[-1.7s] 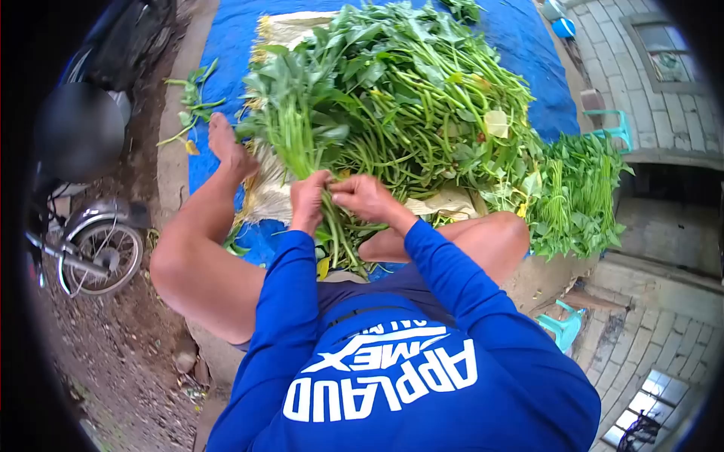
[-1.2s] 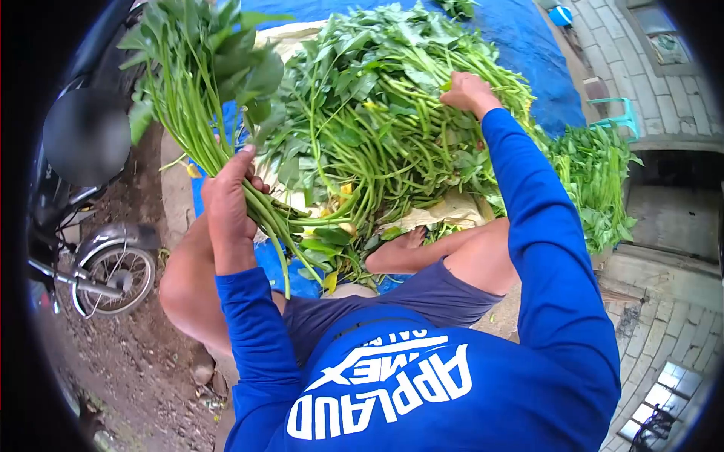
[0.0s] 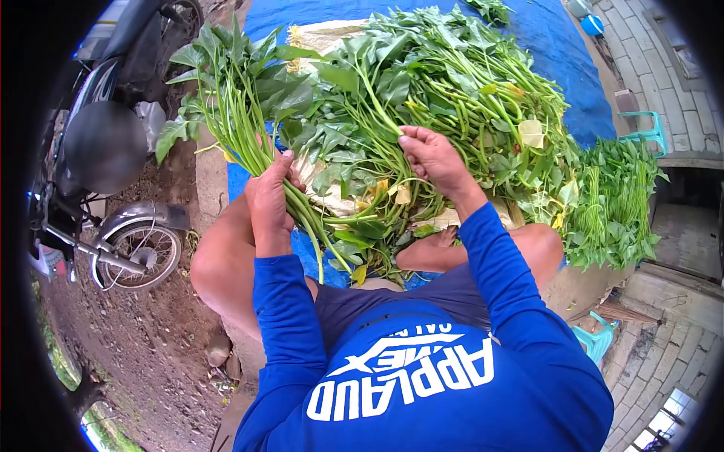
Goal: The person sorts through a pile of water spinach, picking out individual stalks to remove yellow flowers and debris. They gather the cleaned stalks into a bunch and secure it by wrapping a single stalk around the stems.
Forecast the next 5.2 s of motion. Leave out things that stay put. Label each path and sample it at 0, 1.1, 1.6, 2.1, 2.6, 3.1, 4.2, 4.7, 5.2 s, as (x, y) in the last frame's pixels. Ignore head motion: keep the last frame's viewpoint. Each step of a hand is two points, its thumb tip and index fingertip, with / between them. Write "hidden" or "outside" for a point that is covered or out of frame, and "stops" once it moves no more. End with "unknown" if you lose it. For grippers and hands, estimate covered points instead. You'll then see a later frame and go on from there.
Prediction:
bunch of water spinach: (247, 130) (334, 142) (343, 166) (370, 156) (331, 151) (328, 155) (315, 134) (250, 134) (271, 136)
water spinach stalk: (379, 107) (368, 146) hidden hidden hidden hidden hidden hidden hidden
left hand: (289, 152)/(289, 160) (361, 164)/(366, 180) (367, 183)/(365, 191) (397, 199)/(391, 205) (358, 162)/(355, 170) (350, 161)/(347, 167) (351, 158)/(349, 169) (288, 156)/(286, 165) (310, 156)/(309, 166)
right hand: (402, 140)/(396, 134) (395, 186)/(391, 181) (374, 211)/(373, 219) (376, 98)/(372, 106) (401, 261)/(390, 245) (396, 266)/(395, 262) (352, 245)/(369, 204) (408, 180)/(413, 176) (427, 170)/(427, 163)

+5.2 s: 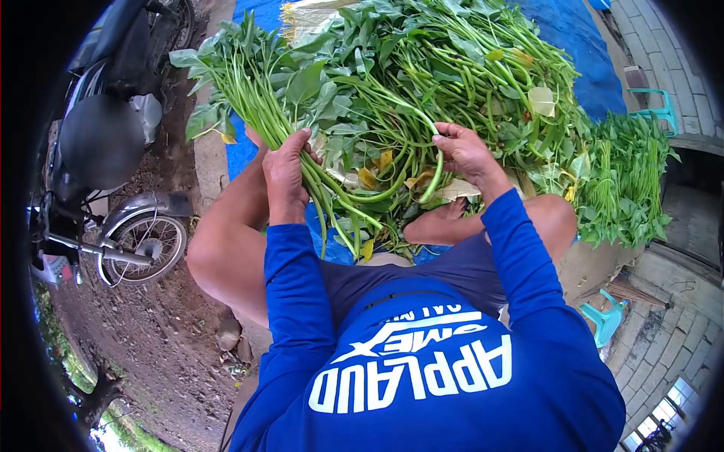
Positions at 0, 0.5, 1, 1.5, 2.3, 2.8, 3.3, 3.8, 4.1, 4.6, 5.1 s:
bunch of water spinach: (262, 111) (286, 115) (339, 121) (340, 143) (259, 123) (268, 120) (302, 111) (335, 119) (323, 113) (336, 96) (346, 101)
water spinach stalk: (413, 111) (470, 88) (362, 131) hidden hidden hidden hidden hidden hidden hidden hidden
water spinach stalk: hidden hidden hidden hidden (377, 112) (428, 90) (452, 63) (357, 116) (355, 105) (386, 52) (371, 100)
left hand: (305, 129)/(305, 140) (326, 141)/(324, 149) (366, 148)/(369, 156) (372, 166)/(372, 174) (296, 137)/(296, 142) (308, 137)/(305, 146) (340, 135)/(336, 147) (364, 144)/(365, 146) (360, 142)/(356, 141) (366, 145)/(342, 140) (377, 147)/(367, 137)
right hand: (432, 138)/(432, 132) (491, 145)/(486, 127) (374, 157)/(374, 152) (371, 184)/(371, 180) (409, 151)/(406, 141) (454, 110)/(444, 116) (461, 134)/(459, 121) (371, 151)/(376, 149) (367, 147)/(372, 142) (393, 98)/(399, 86) (375, 133)/(373, 128)

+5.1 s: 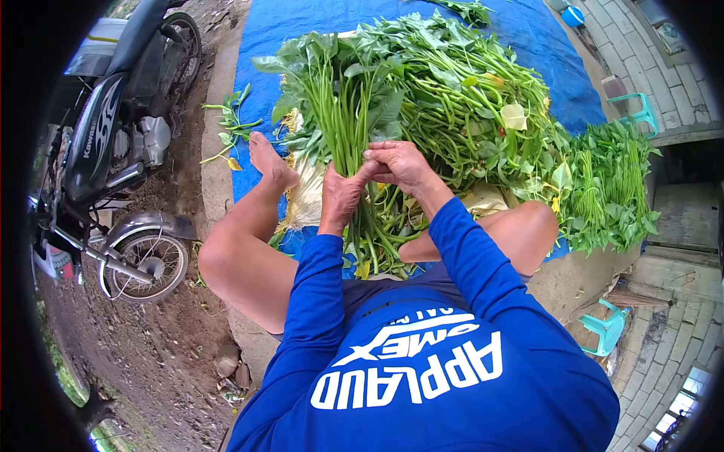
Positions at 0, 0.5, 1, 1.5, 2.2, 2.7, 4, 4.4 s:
bunch of water spinach: (344, 124) (317, 135) (299, 131) (257, 128) (263, 128) (301, 130) (340, 157) (340, 157)
water spinach stalk: hidden hidden hidden (379, 136) (383, 106) (410, 89) (358, 152) hidden
wilted yellow-orange leaf: hidden hidden hidden hidden hidden hidden (367, 163) (507, 108)
left hand: (370, 162)/(361, 155) (343, 156)/(341, 160) (322, 155)/(318, 157) (289, 145)/(284, 134) (294, 147)/(295, 149) (331, 154)/(326, 154) (360, 185)/(359, 188) (361, 184)/(360, 187)
right hand: (368, 151)/(366, 149) (389, 214)/(382, 203) (389, 272)/(394, 271) (396, 154)/(399, 152) (397, 130)/(392, 126) (419, 132)/(421, 120) (371, 160)/(371, 155) (491, 136)/(495, 128)

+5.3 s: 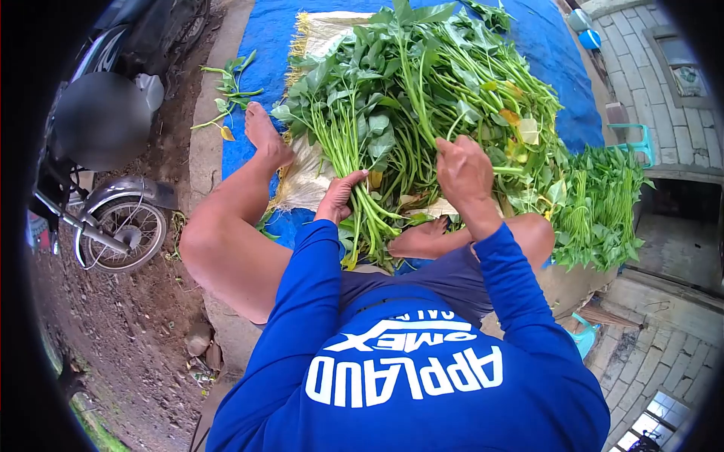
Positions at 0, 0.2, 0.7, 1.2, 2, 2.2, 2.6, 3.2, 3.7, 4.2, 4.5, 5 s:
bunch of water spinach: (342, 138) (344, 149) (345, 152) (330, 101) (337, 52) (332, 47) (316, 23) (362, 54) (381, 74) (262, 82) (255, 84) (229, 111)
water spinach stalk: (421, 107) (365, 149) hidden hidden hidden hidden hidden hidden hidden hidden hidden hidden
left hand: (365, 170)/(365, 176) (364, 174)/(368, 181) (365, 177)/(364, 181) (342, 123)/(343, 131) (349, 76)/(345, 88) (359, 75)/(353, 81) (348, 50)/(342, 56) (385, 90)/(380, 92) (364, 97)/(361, 107) (289, 102)/(298, 120) (299, 107)/(299, 109) (253, 121)/(255, 129)
right hand: (444, 152)/(439, 145) (383, 182)/(380, 178) (362, 202)/(363, 196) (359, 217)/(362, 180) (413, 197)/(410, 177) (412, 193)/(404, 193) (400, 263)/(400, 257) (430, 156)/(420, 141) (440, 203)/(429, 193) (584, 230)/(596, 236) (521, 145)/(527, 128) (385, 151)/(412, 136)

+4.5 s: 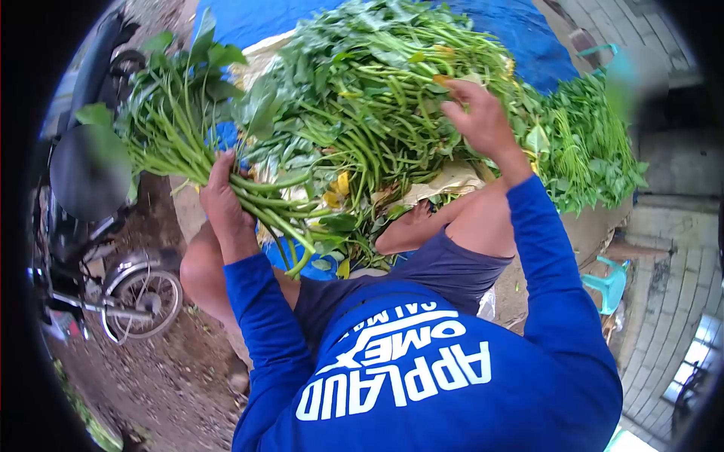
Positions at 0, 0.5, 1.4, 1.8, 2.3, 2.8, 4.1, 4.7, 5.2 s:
bunch of water spinach: (187, 149) (177, 176) (183, 161) (176, 166) (156, 195) (161, 203) (191, 183) (282, 159) (300, 175)
loose handful of water spinach: hidden (333, 135) (327, 134) (320, 128) (320, 87) (315, 175) (307, 178) stops
water spinach stalk: hidden hidden hidden hidden hidden hidden (359, 72) (377, 53) (317, 166)
left hand: (227, 152)/(230, 154) (198, 178)/(202, 182) (203, 174)/(210, 181) (199, 173)/(206, 176) (184, 193)/(194, 194) (186, 202)/(191, 209) (213, 183)/(222, 197) (305, 169)/(312, 176) (320, 181)/(330, 183)
right hand: (447, 103)/(450, 84) (342, 157)/(364, 134) (338, 164)/(351, 139) (345, 156)/(346, 133) (344, 107)/(349, 74) (345, 196)/(344, 160) (411, 84)/(399, 84) (396, 96)/(399, 75) (336, 191)/(337, 188)

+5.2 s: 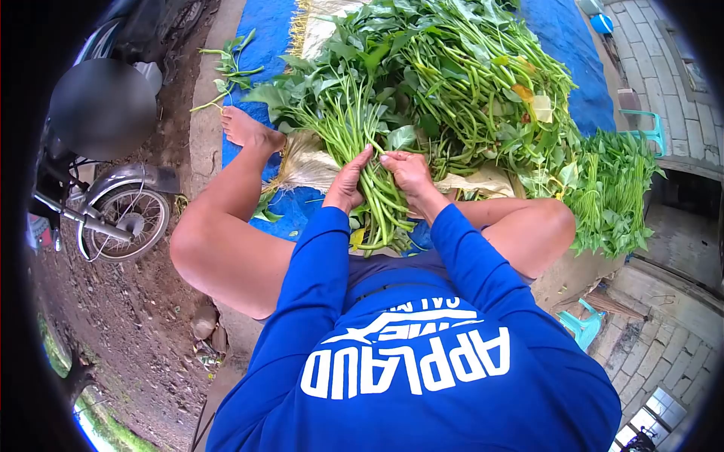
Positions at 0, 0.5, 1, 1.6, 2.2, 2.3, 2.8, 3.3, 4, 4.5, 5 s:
bunch of water spinach: (348, 130) (344, 136) (248, 98) (265, 99) (300, 101) (299, 99) (308, 105) (331, 120) (329, 136) (310, 123) (290, 101)
water spinach stalk: hidden hidden (388, 98) (419, 82) (492, 86) (495, 89) (497, 69) (457, 41) hidden hidden hidden
left hand: (369, 143)/(378, 149) (371, 160)/(371, 166) (284, 121)/(284, 127) (298, 118)/(300, 124) (326, 126)/(330, 133) (326, 126)/(331, 133) (332, 129)/(337, 134) (351, 138)/(358, 143) (359, 151)/(353, 156) (341, 142)/(341, 146) (326, 123)/(320, 125)
right hand: (380, 159)/(380, 156) (367, 173)/(364, 174) (398, 120)/(400, 122) (445, 97)/(442, 98) (504, 114)/(513, 107) (507, 111)/(515, 110) (549, 96)/(539, 90) (475, 67)/(470, 63) (360, 174)/(359, 175) (493, 151)/(486, 148) (388, 103)/(396, 104)

